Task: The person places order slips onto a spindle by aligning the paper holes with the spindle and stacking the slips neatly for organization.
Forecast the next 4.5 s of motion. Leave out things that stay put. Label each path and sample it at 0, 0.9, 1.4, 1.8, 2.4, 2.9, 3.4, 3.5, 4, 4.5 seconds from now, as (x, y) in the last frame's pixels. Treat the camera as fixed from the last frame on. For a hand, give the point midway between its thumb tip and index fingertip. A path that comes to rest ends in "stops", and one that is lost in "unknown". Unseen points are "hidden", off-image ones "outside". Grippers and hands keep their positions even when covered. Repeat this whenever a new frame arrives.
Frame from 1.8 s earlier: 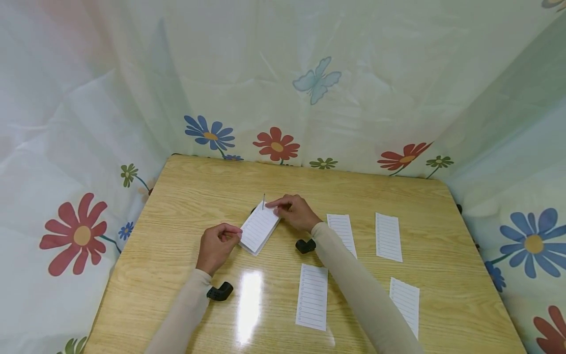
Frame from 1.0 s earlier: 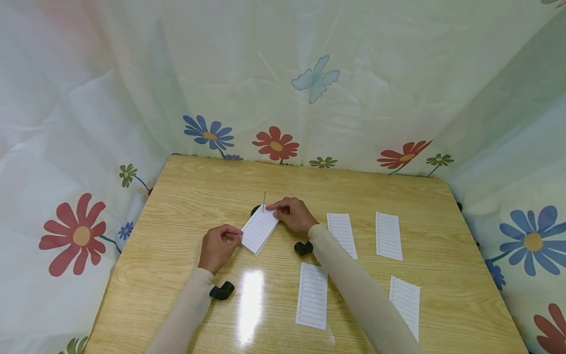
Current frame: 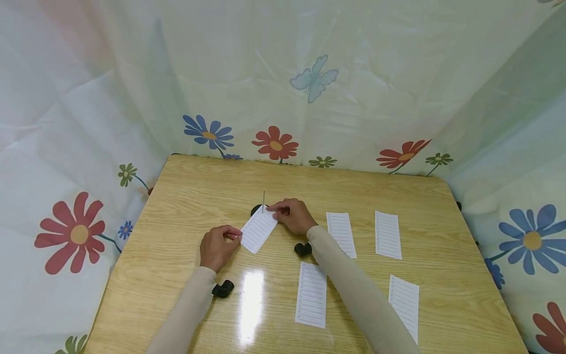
left hand: (254, 236) (254, 238) (260, 243) (275, 267) (299, 302) (310, 311) (312, 314) (311, 314) (311, 311) (310, 308)
right hand: (283, 213) (283, 212) (291, 211) (306, 224) (325, 254) (332, 266) (333, 267) (333, 266) (335, 268) (339, 268)

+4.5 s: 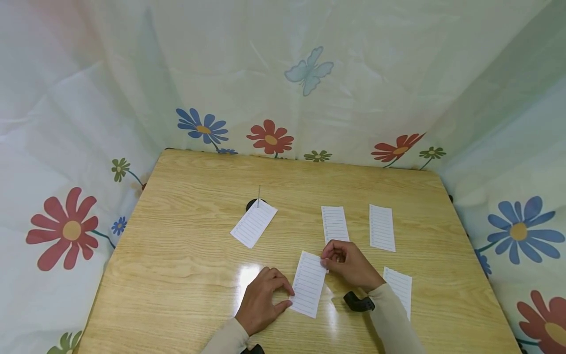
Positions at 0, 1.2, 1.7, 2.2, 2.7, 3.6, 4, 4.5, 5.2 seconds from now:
white lined order slip: (308, 284) (297, 271) (291, 263) (283, 250) (275, 235) (259, 212) (258, 209) (255, 204) (254, 205)
left hand: (306, 301) (291, 280) (284, 271) (275, 258) (266, 244) (252, 222) (250, 220) (248, 214) (248, 214)
right hand: (334, 261) (330, 254) (321, 247) (314, 233) (306, 217) (289, 193) (286, 191) (281, 183) (279, 185)

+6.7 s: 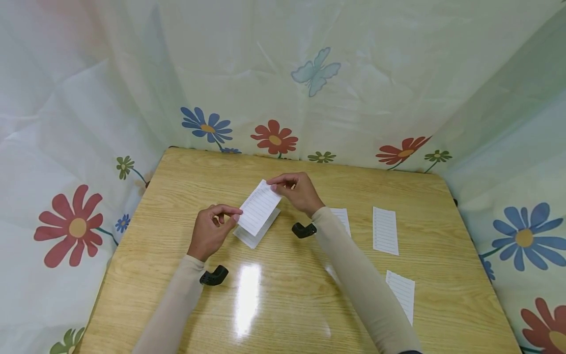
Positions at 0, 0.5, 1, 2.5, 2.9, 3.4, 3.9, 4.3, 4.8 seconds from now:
white lined order slip: (259, 207) (258, 204) (256, 204) (255, 203) (255, 208) (257, 212) (258, 215) (258, 218) (257, 220)
left hand: (252, 214) (252, 214) (250, 213) (249, 212) (250, 216) (252, 221) (253, 223) stops
right hand: (282, 185) (279, 181) (278, 182) (277, 180) (278, 187) (280, 189) (281, 195) (280, 198) (280, 201)

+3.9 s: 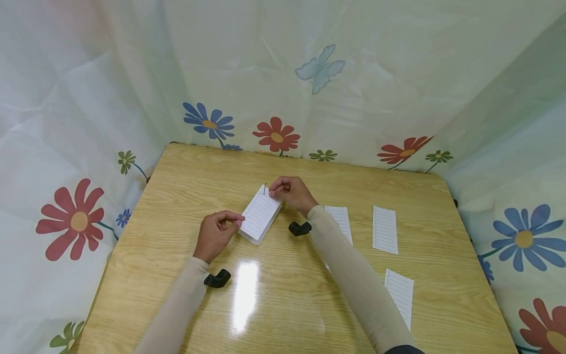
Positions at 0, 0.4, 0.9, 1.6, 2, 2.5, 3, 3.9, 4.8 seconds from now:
left hand: (255, 221) (255, 224) (255, 225) (255, 228) (255, 229) (256, 231) (273, 231) (309, 231) (330, 234)
right hand: (282, 192) (282, 196) (282, 199) (282, 202) (282, 202) (288, 203) (301, 200) (341, 200) (357, 206)

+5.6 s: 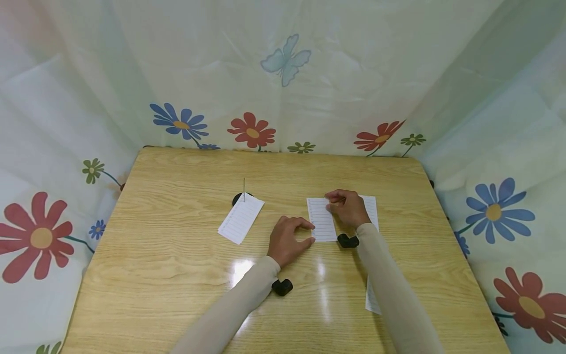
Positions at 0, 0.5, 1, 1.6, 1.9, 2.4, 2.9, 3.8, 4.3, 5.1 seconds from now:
white lined order slip: (322, 219) (322, 218) (321, 219) (322, 218) (321, 216) (315, 213) (306, 213) (286, 210) (269, 206) (248, 200)
left hand: (326, 233) (330, 234) (329, 235) (328, 234) (327, 233) (317, 226) (305, 222) (281, 218) (264, 216) (243, 211)
right hand: (338, 201) (338, 200) (339, 202) (341, 198) (341, 197) (340, 195) (333, 197) (318, 196) (301, 191) (279, 183)

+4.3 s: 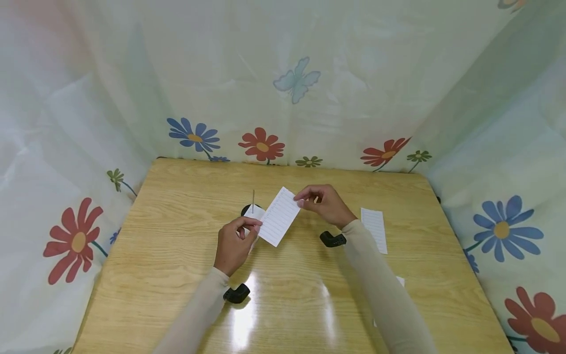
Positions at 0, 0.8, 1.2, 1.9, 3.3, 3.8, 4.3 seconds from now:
white lined order slip: (279, 216) (258, 210) (253, 206) (250, 204) (249, 209) (250, 215) (250, 219)
left hand: (273, 226) (252, 221) (247, 217) (243, 214) (244, 215) (244, 220) (244, 224)
right hand: (309, 202) (288, 194) (281, 189) (276, 186) (273, 190) (274, 197) (274, 202)

